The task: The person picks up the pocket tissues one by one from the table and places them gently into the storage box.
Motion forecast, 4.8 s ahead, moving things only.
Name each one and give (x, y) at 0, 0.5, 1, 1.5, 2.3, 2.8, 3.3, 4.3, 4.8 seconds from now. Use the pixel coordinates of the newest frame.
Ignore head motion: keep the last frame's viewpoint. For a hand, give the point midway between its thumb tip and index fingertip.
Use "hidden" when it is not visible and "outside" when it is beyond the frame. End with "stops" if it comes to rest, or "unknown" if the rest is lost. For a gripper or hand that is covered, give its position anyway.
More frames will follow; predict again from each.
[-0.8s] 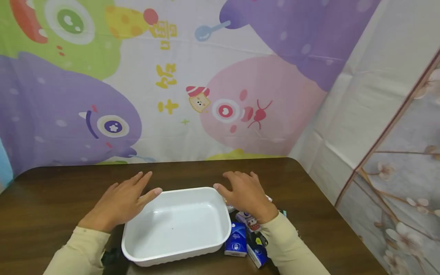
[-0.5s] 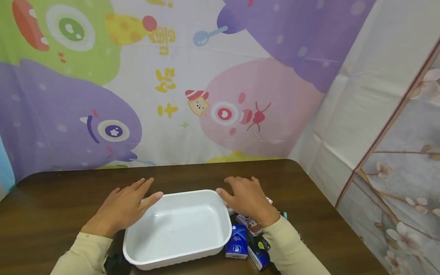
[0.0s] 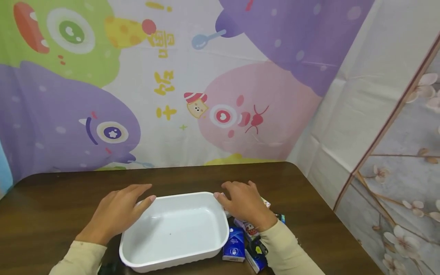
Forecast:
purple tissue pack with yellow cartoon: (262, 202) (262, 202) (262, 202) (262, 202) (262, 202) (262, 202) (262, 202) (262, 202) (253, 198)
left hand: (155, 187) (149, 192) (147, 196) (144, 198) (149, 213) (146, 213) (145, 207) stops
right hand: (217, 188) (215, 189) (214, 190) (215, 190) (216, 192) (218, 190) (226, 187) (241, 186) (242, 191)

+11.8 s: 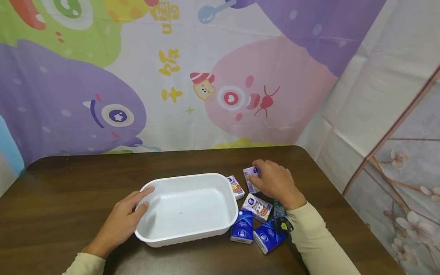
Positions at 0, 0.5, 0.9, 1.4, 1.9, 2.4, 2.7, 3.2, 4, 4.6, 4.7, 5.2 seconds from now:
purple tissue pack with yellow cartoon: (252, 180) (251, 179) (251, 177) (248, 177) (243, 176) (240, 177) (236, 177) (236, 177) (229, 181) (221, 187) (220, 188) (212, 199)
right hand: (247, 170) (246, 169) (246, 167) (244, 167) (240, 166) (236, 166) (234, 167) (232, 168) (226, 172) (217, 179) (216, 180) (206, 192)

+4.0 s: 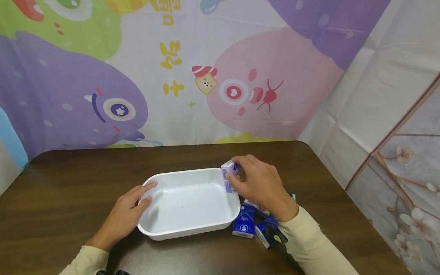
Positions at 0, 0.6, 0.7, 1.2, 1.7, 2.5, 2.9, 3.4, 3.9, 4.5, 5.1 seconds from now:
purple tissue pack with yellow cartoon: (231, 176) (223, 182) (222, 184) (214, 194) (204, 204) (191, 209) (191, 211) (188, 217) (185, 218) (188, 215) (188, 215)
right hand: (228, 168) (220, 174) (218, 176) (208, 188) (198, 200) (188, 204) (185, 205) (183, 208) (186, 208) (195, 203) (222, 191)

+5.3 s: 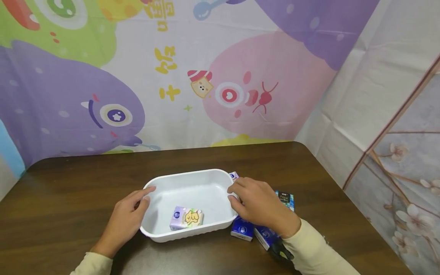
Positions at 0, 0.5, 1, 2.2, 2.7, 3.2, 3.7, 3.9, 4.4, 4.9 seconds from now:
purple tissue pack with white and red cartoon: (258, 204) (258, 204) (258, 204) (257, 203) (256, 203) (256, 202) (256, 200) (257, 198) (256, 194) (251, 192)
right hand: (226, 192) (234, 190) (244, 191) (247, 199) (249, 199) (249, 199) (250, 196) (250, 194) (251, 191) (247, 189)

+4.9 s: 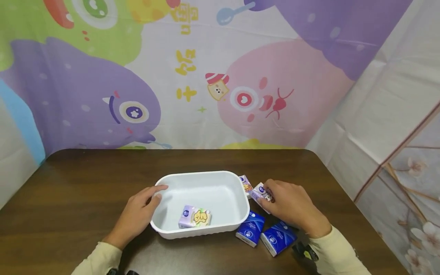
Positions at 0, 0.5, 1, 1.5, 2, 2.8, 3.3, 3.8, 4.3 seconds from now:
purple tissue pack with white and red cartoon: (263, 196) (259, 193) (256, 191) (247, 190) (236, 189) (221, 193) (215, 195) (211, 196) (210, 195)
right hand: (257, 193) (253, 191) (250, 188) (243, 186) (232, 186) (216, 191) (210, 193) (208, 192) (206, 192)

